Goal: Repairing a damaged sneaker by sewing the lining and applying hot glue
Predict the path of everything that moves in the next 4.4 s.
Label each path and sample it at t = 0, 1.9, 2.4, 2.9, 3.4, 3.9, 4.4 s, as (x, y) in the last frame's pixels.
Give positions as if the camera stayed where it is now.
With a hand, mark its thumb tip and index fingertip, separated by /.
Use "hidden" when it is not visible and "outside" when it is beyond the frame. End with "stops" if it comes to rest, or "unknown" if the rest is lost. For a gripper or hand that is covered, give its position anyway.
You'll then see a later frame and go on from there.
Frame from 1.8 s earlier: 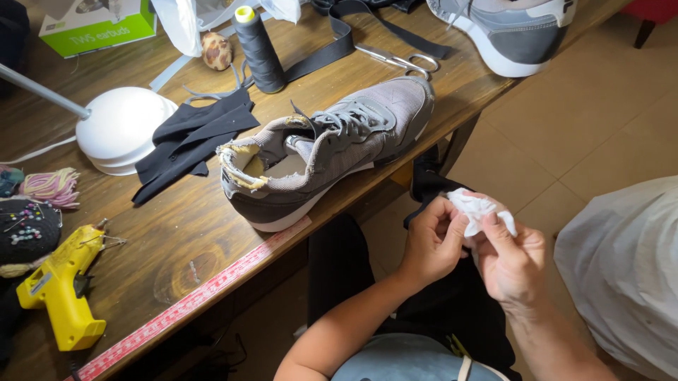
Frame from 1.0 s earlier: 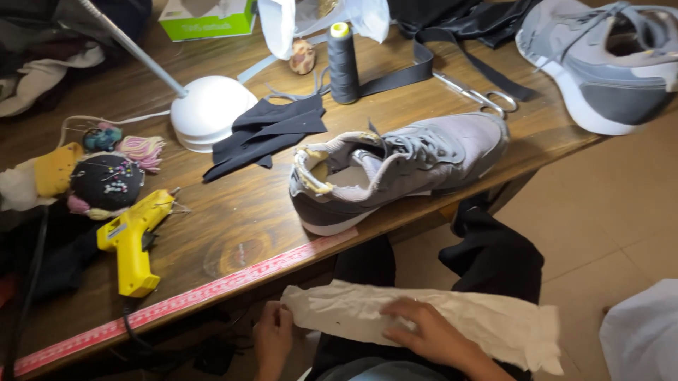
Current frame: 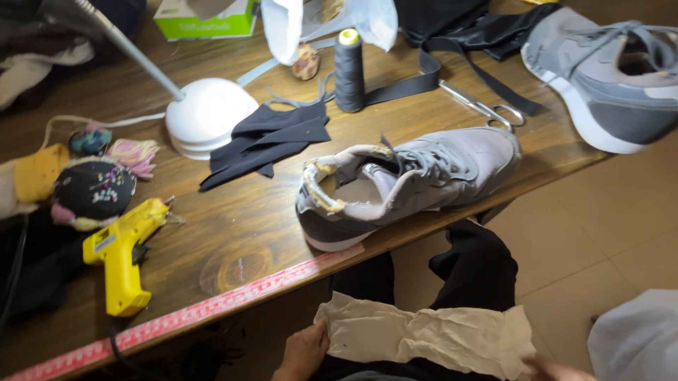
white paper tissue: (424, 337) (332, 297) stops
dark gray thread spool: (349, 72) (349, 72) (349, 72) (349, 72) (349, 72) (349, 72) (354, 57)
right hand: (519, 367)/(517, 344) (525, 99)/(526, 95) (520, 100)/(519, 99) (517, 108)/(519, 102) (506, 105)/(512, 99) (512, 98)/(512, 88) (381, 87)/(381, 23)

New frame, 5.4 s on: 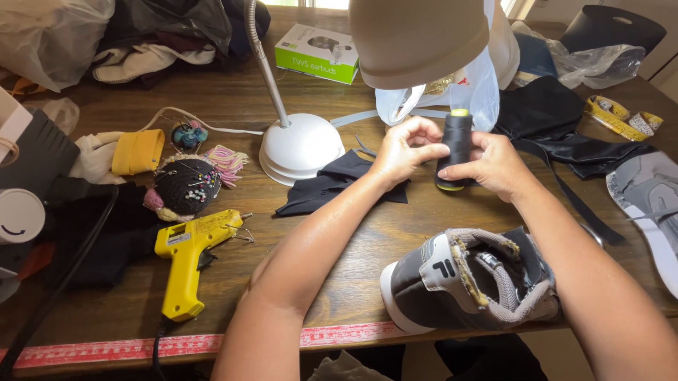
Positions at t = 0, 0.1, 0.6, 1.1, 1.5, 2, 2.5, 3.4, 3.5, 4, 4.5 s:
dark gray thread spool: (456, 149) (452, 152) (459, 153) (470, 158) (474, 153) (472, 158) (451, 160) (449, 152) (446, 150) (444, 149) (468, 123)
left hand: (451, 149)/(441, 135) (449, 148)/(441, 140) (441, 131)/(432, 133) (469, 159)/(458, 155) (458, 138)/(448, 129) (454, 124)/(445, 128) (456, 174)/(461, 143) (443, 140)/(439, 134) (438, 127)/(433, 120) (451, 134)/(447, 129) (451, 128)/(445, 101)
right hand: (437, 178)/(443, 148) (432, 180)/(438, 147) (454, 182)/(449, 150) (460, 187)/(448, 151) (465, 180)/(453, 140) (465, 187)/(453, 152) (457, 189)/(459, 128) (484, 145)/(471, 99) (485, 135)/(472, 95) (484, 126)/(472, 95) (465, 148)/(500, 94)

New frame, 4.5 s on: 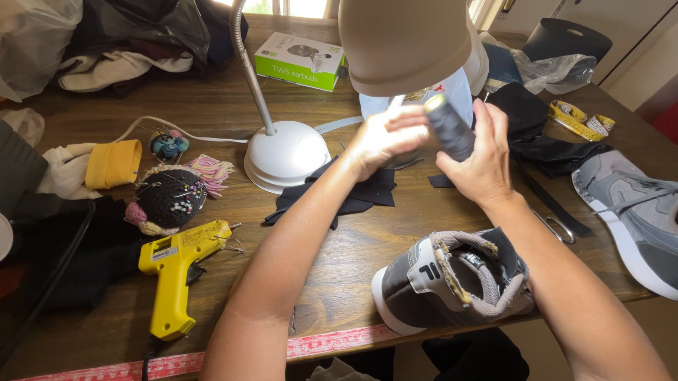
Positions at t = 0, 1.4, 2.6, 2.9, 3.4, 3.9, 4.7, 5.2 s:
dark gray thread spool: (449, 128) (461, 143) (424, 151) (425, 151) (426, 154) (441, 144) (492, 148) (499, 148)
left hand: (434, 133)/(426, 108) (451, 135)/(443, 118) (431, 114)/(428, 117) (438, 158)/(436, 131) (427, 123)/(418, 122) (450, 154)/(453, 129) (511, 119)/(510, 98) (502, 150)/(507, 133)
right hand: (447, 153)/(478, 100) (458, 186)/(428, 141) (422, 187)/(423, 141) (435, 180)/(439, 128) (439, 178)/(442, 122) (438, 173)/(454, 129) (464, 173)/(472, 127) (473, 177)/(481, 136)

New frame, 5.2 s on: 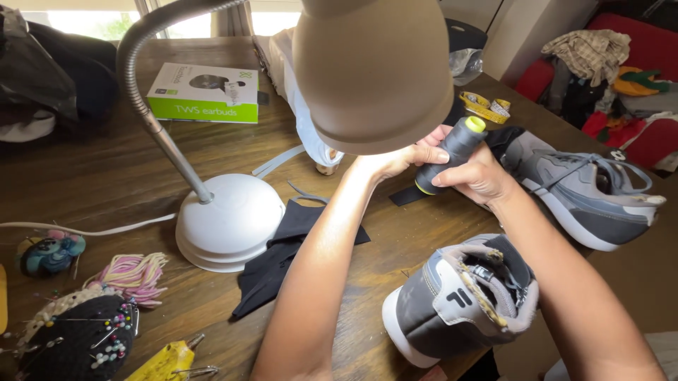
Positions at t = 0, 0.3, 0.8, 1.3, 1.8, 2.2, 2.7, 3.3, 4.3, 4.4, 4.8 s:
dark gray thread spool: (450, 155) (445, 159) (413, 171) (474, 147) (514, 173) (523, 163) (515, 155) (513, 154) (498, 170) (499, 169) (512, 162)
left hand: (455, 156)/(452, 138) (439, 152)/(436, 150) (432, 174)/(427, 135) (455, 118)/(457, 121) (474, 198)/(499, 140) (459, 141)/(457, 141) (480, 139)/(477, 142) (464, 115)/(461, 123) (478, 172)/(490, 123) (492, 177)/(497, 147) (522, 140)/(497, 141)
right hand: (432, 187)/(430, 145) (431, 191)/(427, 153) (398, 195)/(397, 156) (489, 176)/(481, 128) (535, 196)/(540, 141) (530, 186)/(547, 140) (510, 182)/(532, 143) (498, 190)/(510, 159) (498, 196)/(502, 157) (504, 192)/(508, 153) (505, 182)/(520, 144)

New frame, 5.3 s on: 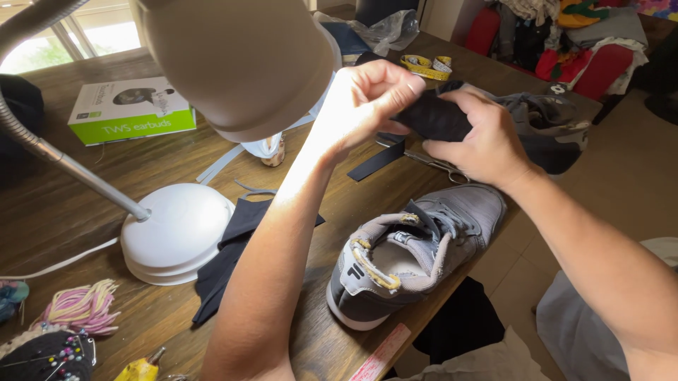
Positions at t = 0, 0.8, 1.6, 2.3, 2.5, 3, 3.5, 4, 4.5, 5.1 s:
dark gray thread spool: (434, 116) (450, 109) (436, 102) (422, 121) (422, 121) (422, 121) (420, 120) (420, 113) (402, 116) (420, 92)
left hand: (419, 85)/(418, 93) (397, 96)/(391, 91) (398, 66)/(404, 82) (401, 98)/(407, 68) (378, 69)/(396, 85) (394, 105)/(380, 103) (385, 87)/(368, 101) (388, 117)/(381, 114) (379, 65)/(380, 98) (431, 117)/(431, 98)
right hand: (428, 143)/(437, 102) (443, 150)/(432, 112) (435, 141)/(418, 110) (440, 145)/(408, 137) (442, 146)/(407, 143) (437, 145)/(407, 141) (435, 146)/(406, 139) (424, 138)/(405, 127) (394, 152)/(410, 119) (398, 136)/(425, 103)

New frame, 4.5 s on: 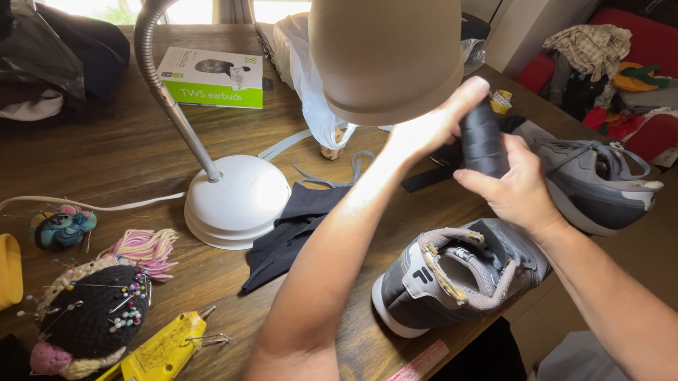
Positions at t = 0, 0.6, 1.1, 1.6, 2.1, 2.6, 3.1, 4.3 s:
dark gray thread spool: (482, 140) (502, 120) (506, 118) (523, 120) (448, 158) (463, 154) (459, 174) (453, 173)
gray sneaker with torn heel lining: (461, 273) (461, 273) (461, 273) (461, 273) (461, 273) (469, 289) (468, 280) (468, 280)
left hand: (484, 85)/(466, 118) (509, 146)/(513, 128) (500, 150)/(509, 115) (490, 119)/(486, 121) (468, 73)/(468, 78) (430, 112)/(420, 120) (434, 153)/(420, 159) (484, 130)/(493, 124)
right hand: (460, 173)/(482, 144) (465, 158)/(499, 133) (467, 152)/(500, 128) (488, 155)/(502, 136) (430, 194)/(433, 163) (427, 169)/(443, 152) (474, 155)/(477, 137) (492, 130)/(494, 129)

